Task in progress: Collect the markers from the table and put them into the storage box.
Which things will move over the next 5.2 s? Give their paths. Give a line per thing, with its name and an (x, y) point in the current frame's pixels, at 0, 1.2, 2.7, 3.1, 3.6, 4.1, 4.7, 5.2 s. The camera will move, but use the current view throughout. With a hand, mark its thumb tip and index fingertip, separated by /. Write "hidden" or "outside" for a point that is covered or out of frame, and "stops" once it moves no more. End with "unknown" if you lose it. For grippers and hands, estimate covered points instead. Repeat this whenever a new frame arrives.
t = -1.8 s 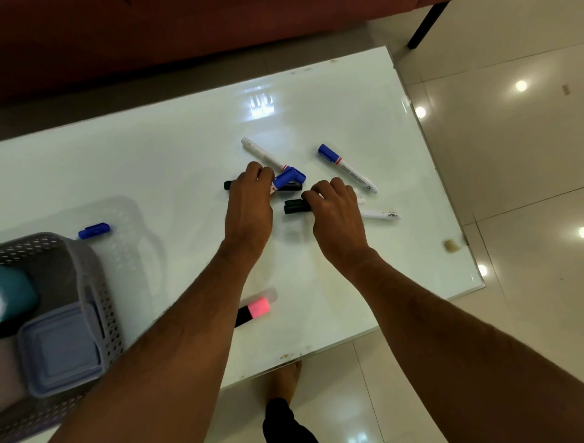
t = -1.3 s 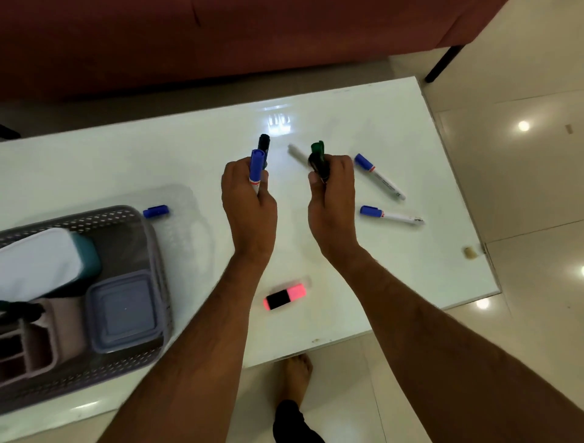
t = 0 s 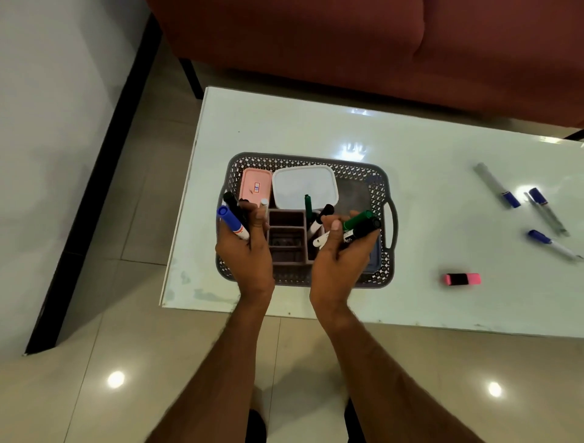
blue and black marker bunch: (235, 218) (250, 229) (256, 239) stops
green and black marker bunch: (349, 229) (328, 235) (331, 229) stops
blue-capped white marker: (497, 185) (497, 185) (497, 185) (497, 185) (497, 188) (463, 180) (387, 174) (376, 170)
blue-capped white marker: (554, 245) (554, 245) (554, 245) (554, 245) (547, 241) (553, 218) (508, 206) (499, 208)
blue-capped white marker: (548, 211) (548, 211) (548, 211) (548, 211) (548, 211) (552, 215) (508, 205) (500, 207)
left hand: (255, 208)/(247, 208) (257, 211)/(260, 210) (495, 210)/(485, 193) (531, 204)/(536, 190) (494, 199)/(507, 193) (469, 179)/(471, 173) (393, 182)/(400, 172) (390, 174)/(389, 169)
right hand: (339, 221)/(349, 215) (324, 232)/(329, 217) (529, 229)/(545, 215) (571, 250)/(580, 230) (551, 255)/(547, 235) (551, 221)/(550, 210) (504, 212)/(504, 204) (494, 210)/(494, 205)

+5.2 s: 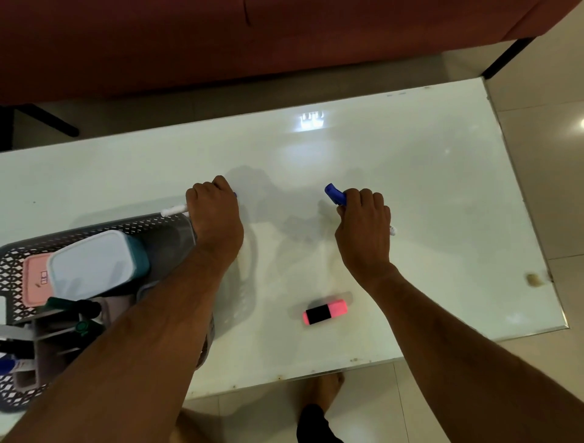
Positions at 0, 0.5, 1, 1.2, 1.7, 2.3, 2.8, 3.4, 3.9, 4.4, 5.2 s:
blue-capped white marker: (196, 206) (233, 199) (92, 258) outside outside (22, 300) (28, 303) (33, 304) (27, 315) stops
blue-capped white marker: (205, 206) (235, 203) (83, 271) outside outside (26, 306) (33, 305) (42, 303) (43, 307) stops
blue-capped white marker: (358, 209) (333, 188) (168, 254) (51, 301) (30, 350) (56, 350) (63, 341) (61, 354) (68, 352) stops
blue-capped white marker: (360, 206) (324, 185) (153, 250) (35, 298) (17, 350) (43, 353) (51, 356) (44, 363) (46, 371) stops
left hand: (220, 202)/(217, 196) (252, 194)/(243, 188) (92, 263)/(85, 242) outside outside (37, 316)/(22, 306) (41, 317)/(19, 309) (43, 316)/(25, 307) (28, 301)/(26, 280) (135, 273)/(124, 243) (324, 321)/(317, 287)
right hand: (353, 212)/(349, 208) (325, 198)/(323, 189) (141, 248)/(150, 237) (21, 300)/(28, 288) (1, 354)/(17, 328) (35, 361)/(37, 338) (58, 362)/(39, 336) (66, 362)/(30, 350) (27, 375)/(6, 344) (173, 314)/(167, 297) (342, 317)/(327, 298)

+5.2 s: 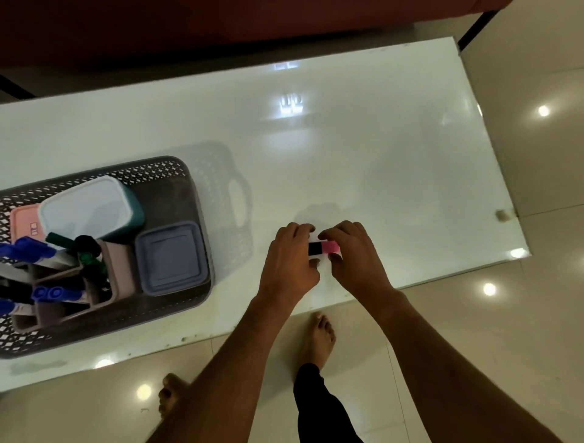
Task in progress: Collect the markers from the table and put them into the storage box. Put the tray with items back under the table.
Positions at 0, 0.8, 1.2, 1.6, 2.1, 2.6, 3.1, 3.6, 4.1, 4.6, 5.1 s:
pink and black highlighter: (320, 248) (146, 184) (152, 229) (175, 230) (187, 232) (201, 233) (201, 242) stops
gray perforated tray with items: (96, 254) (96, 254) (96, 254) (96, 254) (96, 254) (96, 254) (96, 254) (94, 253) (99, 250) (84, 260) (40, 294)
left hand: (320, 259)/(312, 229) (46, 273)/outside (8, 312)/outside (9, 318)/outside (18, 316)/outside (30, 310)/outside outside outside outside/(2, 250) outside outside
right hand: (336, 256)/(322, 239) (18, 215)/(10, 191) (25, 285)/(7, 274) (28, 288)/(20, 274) (32, 294)/(28, 274) (40, 298)/(22, 276) (100, 219)/(109, 199) (188, 223)/(182, 204) (191, 221)/(189, 205) (180, 229)/(172, 212) (162, 260)/(152, 240)

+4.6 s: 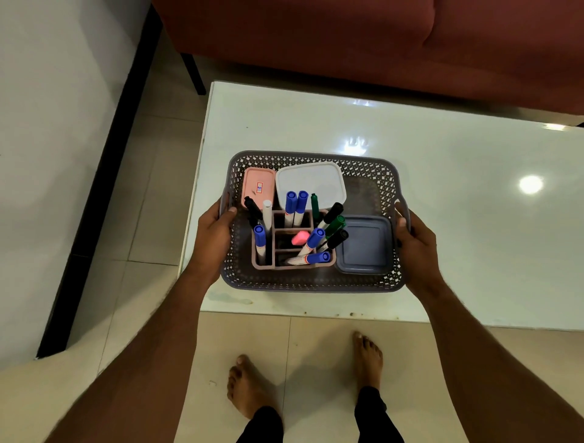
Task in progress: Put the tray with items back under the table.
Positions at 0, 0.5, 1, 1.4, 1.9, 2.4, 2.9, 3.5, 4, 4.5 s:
gray perforated tray with items: (313, 221) (308, 236) (326, 332) (315, 404) (296, 425) (291, 335) (291, 295) (292, 292) (292, 303) (294, 287)
left hand: (233, 213)/(244, 200) (215, 225)/(233, 214) (227, 333)/(243, 316) (220, 409)/(235, 386) (219, 423)/(232, 405) (236, 332)/(245, 325) (241, 288)/(248, 282) (241, 275)/(243, 274) (280, 321)/(265, 301) (282, 301)/(270, 283)
right hand: (402, 219)/(392, 203) (409, 238)/(398, 220) (431, 326)/(422, 312) (415, 401)/(403, 389) (379, 425)/(369, 410) (348, 333)/(340, 326) (341, 294)/(334, 294) (342, 282)/(340, 278) (297, 320)/(316, 300) (299, 301)/(320, 283)

